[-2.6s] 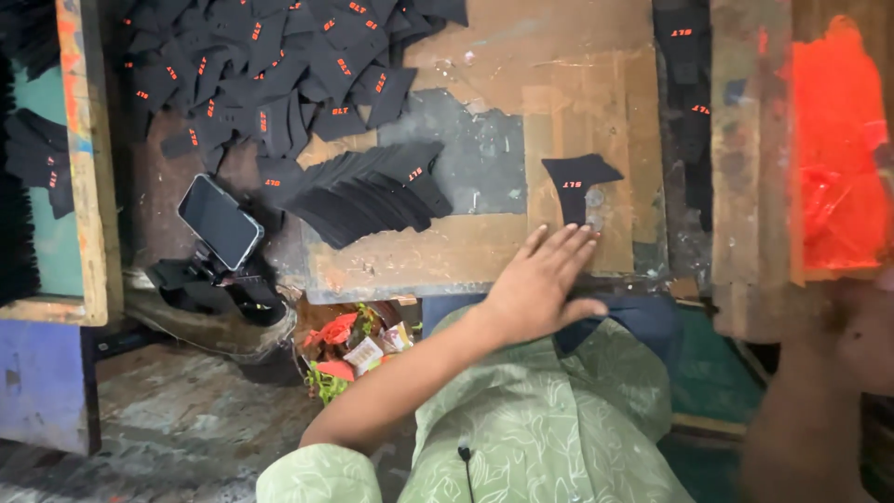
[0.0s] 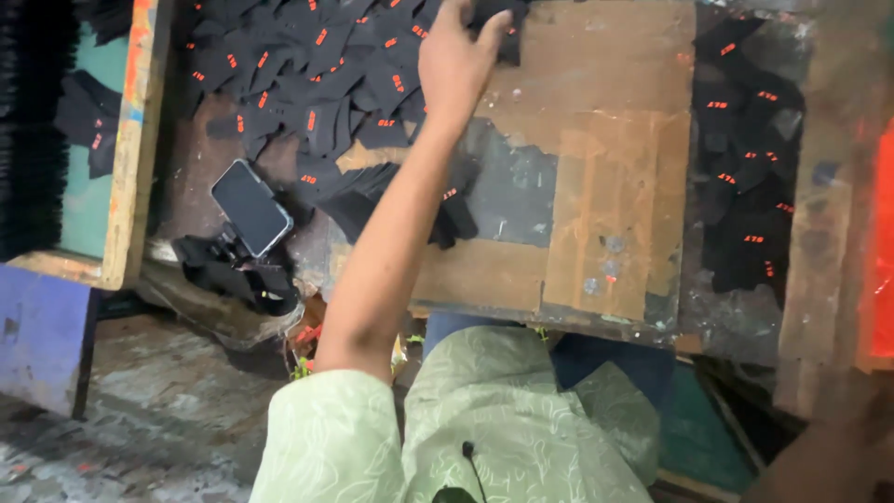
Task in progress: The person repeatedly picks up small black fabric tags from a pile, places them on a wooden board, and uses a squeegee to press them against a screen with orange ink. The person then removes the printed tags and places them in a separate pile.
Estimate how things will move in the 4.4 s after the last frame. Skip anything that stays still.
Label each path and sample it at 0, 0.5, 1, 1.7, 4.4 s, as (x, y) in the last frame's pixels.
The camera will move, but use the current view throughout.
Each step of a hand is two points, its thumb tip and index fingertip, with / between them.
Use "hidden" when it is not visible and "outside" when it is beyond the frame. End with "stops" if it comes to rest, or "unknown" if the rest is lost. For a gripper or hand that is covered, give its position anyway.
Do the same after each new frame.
wooden printing screen with orange ink: hidden hidden (832, 204) (722, 187) (838, 194)
small squeegee: hidden hidden (893, 236) (603, 246) outside
black fabric tag: (457, 196) (515, 206) (609, 211) hidden hidden
left hand: (502, 30)/(477, 22) (566, 288)/(524, 231) (609, 334)/(610, 260) (560, 252)/(538, 226) (618, 319)/(623, 246)

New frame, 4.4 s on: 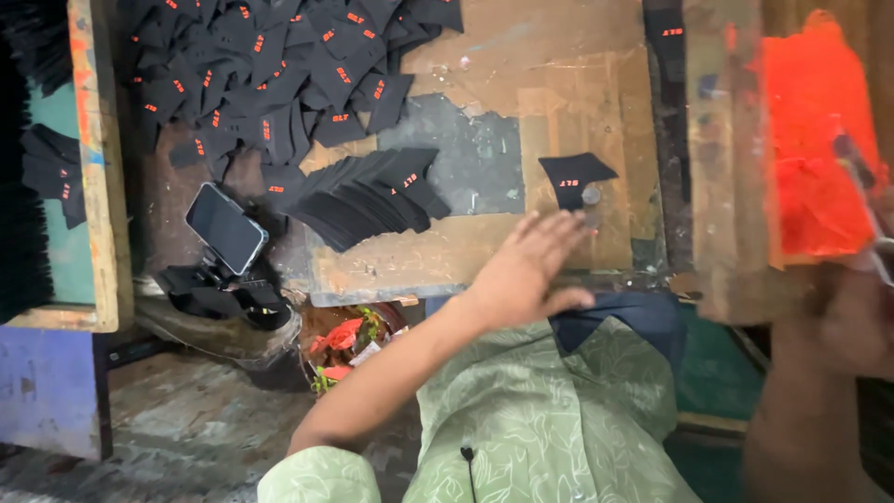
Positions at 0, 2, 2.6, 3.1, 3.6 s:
wooden printing screen with orange ink: (799, 147) hidden hidden (769, 149) (676, 141)
small squeegee: (863, 182) hidden hidden (809, 210) (567, 229)
black fabric tag: (412, 180) (412, 180) (553, 155) (572, 177) hidden
left hand: (590, 304)/(586, 226) (507, 66)/(482, 58) (587, 265)/(562, 199) (575, 266)/(559, 192) (534, 254)/(498, 216)

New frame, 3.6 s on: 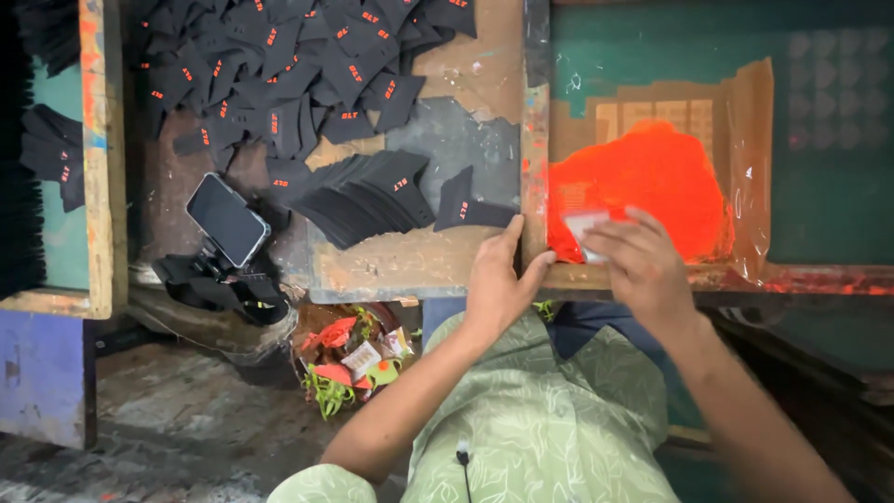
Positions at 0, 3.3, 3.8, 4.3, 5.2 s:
wooden printing screen with orange ink: (705, 147) hidden hidden (871, 172) (682, 152)
small squeegee: (588, 232) hidden hidden hidden (567, 236)
black fabric tag: (467, 207) (516, 186) (587, 193) (586, 187) hidden
left hand: (551, 256)/(514, 215) (572, 267)/(552, 211) (599, 298)/(587, 232) (594, 286)/(583, 215) (527, 247)/(499, 209)

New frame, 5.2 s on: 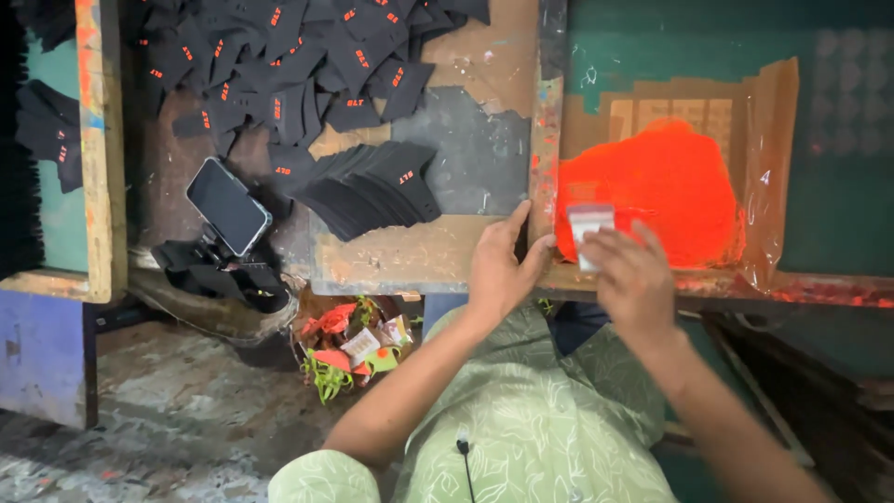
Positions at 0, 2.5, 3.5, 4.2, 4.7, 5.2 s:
wooden printing screen with orange ink: (712, 154) (873, 169) (724, 151) hidden hidden (865, 156)
small squeegee: (592, 233) outside (609, 233) hidden hidden hidden
black fabric tag: (409, 176) (409, 176) hidden (609, 192) hidden hidden
black fabric tag: hidden (474, 166) (474, 166) (474, 166) (517, 174) (612, 174)
left hand: (551, 243)/(525, 205) (626, 272)/(610, 201) (564, 243)/(538, 203) (571, 163)/(560, 152) (576, 256)/(529, 197) (622, 295)/(621, 224)
right hand: (601, 267)/(583, 246) outside (624, 271)/(603, 247) unknown

